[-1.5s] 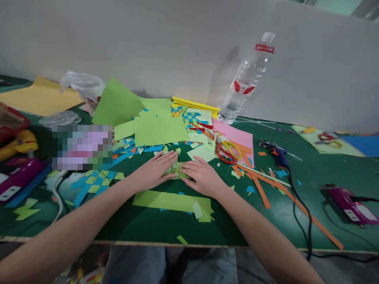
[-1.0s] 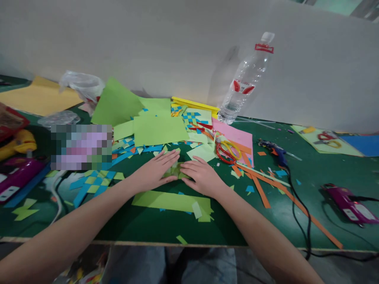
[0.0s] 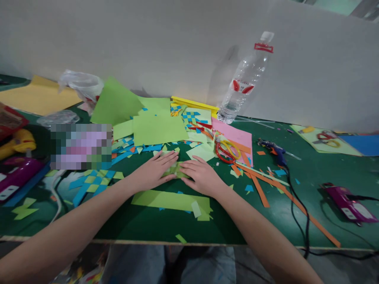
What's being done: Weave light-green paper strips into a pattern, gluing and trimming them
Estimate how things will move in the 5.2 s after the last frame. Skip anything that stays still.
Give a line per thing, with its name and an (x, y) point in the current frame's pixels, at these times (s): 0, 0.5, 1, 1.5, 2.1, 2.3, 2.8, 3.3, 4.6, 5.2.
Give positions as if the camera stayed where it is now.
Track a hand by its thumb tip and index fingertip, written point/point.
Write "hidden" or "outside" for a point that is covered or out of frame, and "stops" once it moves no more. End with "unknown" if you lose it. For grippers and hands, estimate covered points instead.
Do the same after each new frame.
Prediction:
left hand: (176, 177)/(181, 157) (166, 176)/(170, 147) (169, 180)/(173, 153) (169, 179)/(172, 152) (170, 179)/(173, 154) (170, 179)/(174, 153) (170, 180)/(174, 153) (174, 175)/(182, 158) (174, 175)/(176, 152) (174, 177)/(176, 154)
right hand: (182, 179)/(179, 173) (180, 174)/(176, 168) (173, 178)/(171, 168) (172, 178)/(171, 168) (173, 176)/(174, 163) (173, 176)/(176, 163) (174, 174)/(176, 163) (178, 177)/(178, 171) stops

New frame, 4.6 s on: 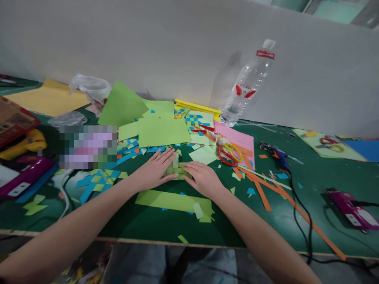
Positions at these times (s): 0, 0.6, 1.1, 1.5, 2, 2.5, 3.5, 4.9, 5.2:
blue hot glue gun: (277, 151) (277, 151) (277, 151) (277, 151) (277, 151) (279, 153) (289, 147) (233, 138) (233, 138)
left hand: (177, 177)/(179, 154) (177, 178)/(179, 155) (178, 179)/(181, 155) (178, 181)/(182, 156) (176, 179)/(180, 154) (176, 178)/(180, 156) (175, 169)/(182, 166) (178, 174)/(185, 170) (177, 174)/(185, 169)
right hand: (183, 176)/(181, 170) (183, 177)/(180, 171) (183, 177)/(181, 170) (182, 177)/(181, 172) (270, 147)/(280, 143) (271, 157)/(288, 162) (280, 154)/(295, 153) (232, 148)/(241, 137) (231, 149)/(240, 138)

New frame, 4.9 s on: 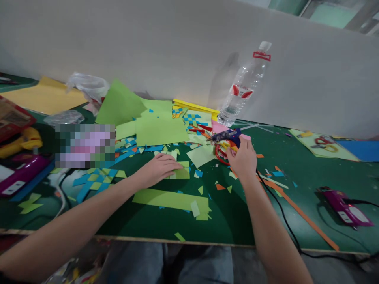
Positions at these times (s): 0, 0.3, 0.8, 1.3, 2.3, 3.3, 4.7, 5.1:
blue hot glue gun: (229, 136) (229, 137) (223, 139) (206, 143) (193, 151) (193, 151) (211, 144) (246, 135)
left hand: (176, 172)/(182, 169) (175, 173)/(182, 167) (173, 171)/(180, 169) (174, 174)/(172, 170) (173, 176)/(170, 170) (173, 176)/(170, 170) (173, 176)/(173, 165) (173, 174)/(175, 160)
right hand: (230, 147)/(238, 137) (228, 148)/(237, 137) (224, 150)/(230, 138) (212, 155)/(216, 142) (205, 161)/(203, 148) (206, 160)/(202, 149) (222, 153)/(221, 140) (248, 147)/(255, 136)

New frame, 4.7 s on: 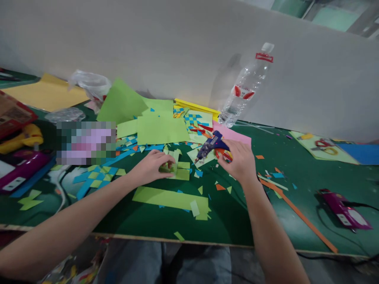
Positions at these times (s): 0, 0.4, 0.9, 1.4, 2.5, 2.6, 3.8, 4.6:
blue hot glue gun: (212, 144) (247, 136) (266, 149) (258, 147) (264, 150) stops
yellow-handled scissors: (227, 149) (227, 149) (227, 149) (227, 149) (224, 147) (225, 147) (216, 148) (206, 160)
left hand: (173, 175)/(173, 164) (173, 173)/(175, 160) (171, 167)/(172, 165) (168, 159)/(170, 158) (173, 176)/(180, 155) (173, 177)/(181, 155) (173, 175)/(176, 153) (173, 173)/(176, 154)
right hand: (223, 154)/(221, 141) (249, 148)/(256, 137) (261, 153)/(272, 154) (252, 149)/(254, 147) (227, 156)/(229, 153) (229, 155)/(231, 152) (219, 151)/(221, 149) (211, 161)/(215, 159)

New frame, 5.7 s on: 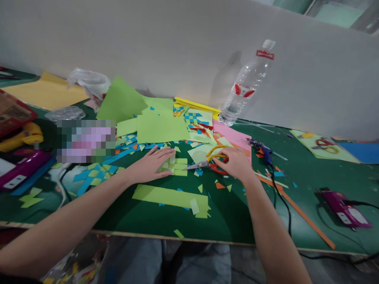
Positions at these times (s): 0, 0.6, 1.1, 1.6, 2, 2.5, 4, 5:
yellow-handled scissors: (208, 160) (209, 156) (199, 160) (204, 159) (201, 159) (204, 160) (204, 156) (215, 145)
right hand: (214, 158)/(218, 159) (216, 156)/(219, 157) (206, 158)/(210, 160) (212, 156)/(216, 158) (208, 157)/(212, 157) (211, 158)/(216, 157) (211, 155)/(215, 155) (223, 146)/(224, 149)

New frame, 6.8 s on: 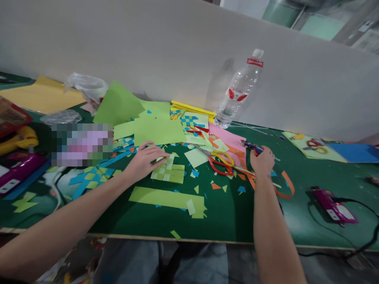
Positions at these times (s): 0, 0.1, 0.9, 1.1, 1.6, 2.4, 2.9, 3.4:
blue hot glue gun: (256, 148) (256, 148) (256, 149) (256, 149) (262, 142) (198, 144) (189, 147) (188, 149)
left hand: (166, 159)/(169, 157) (165, 159)/(169, 157) (166, 170)/(167, 172) (166, 170)/(165, 174) (164, 168)/(162, 172) (165, 177)/(163, 182) stops
right hand: (254, 152)/(261, 147) (253, 153)/(263, 149) (252, 153)/(265, 156) (252, 153)/(265, 155) (259, 150)/(270, 149) (203, 156)/(208, 143) (197, 159)/(200, 147) (197, 159)/(198, 147)

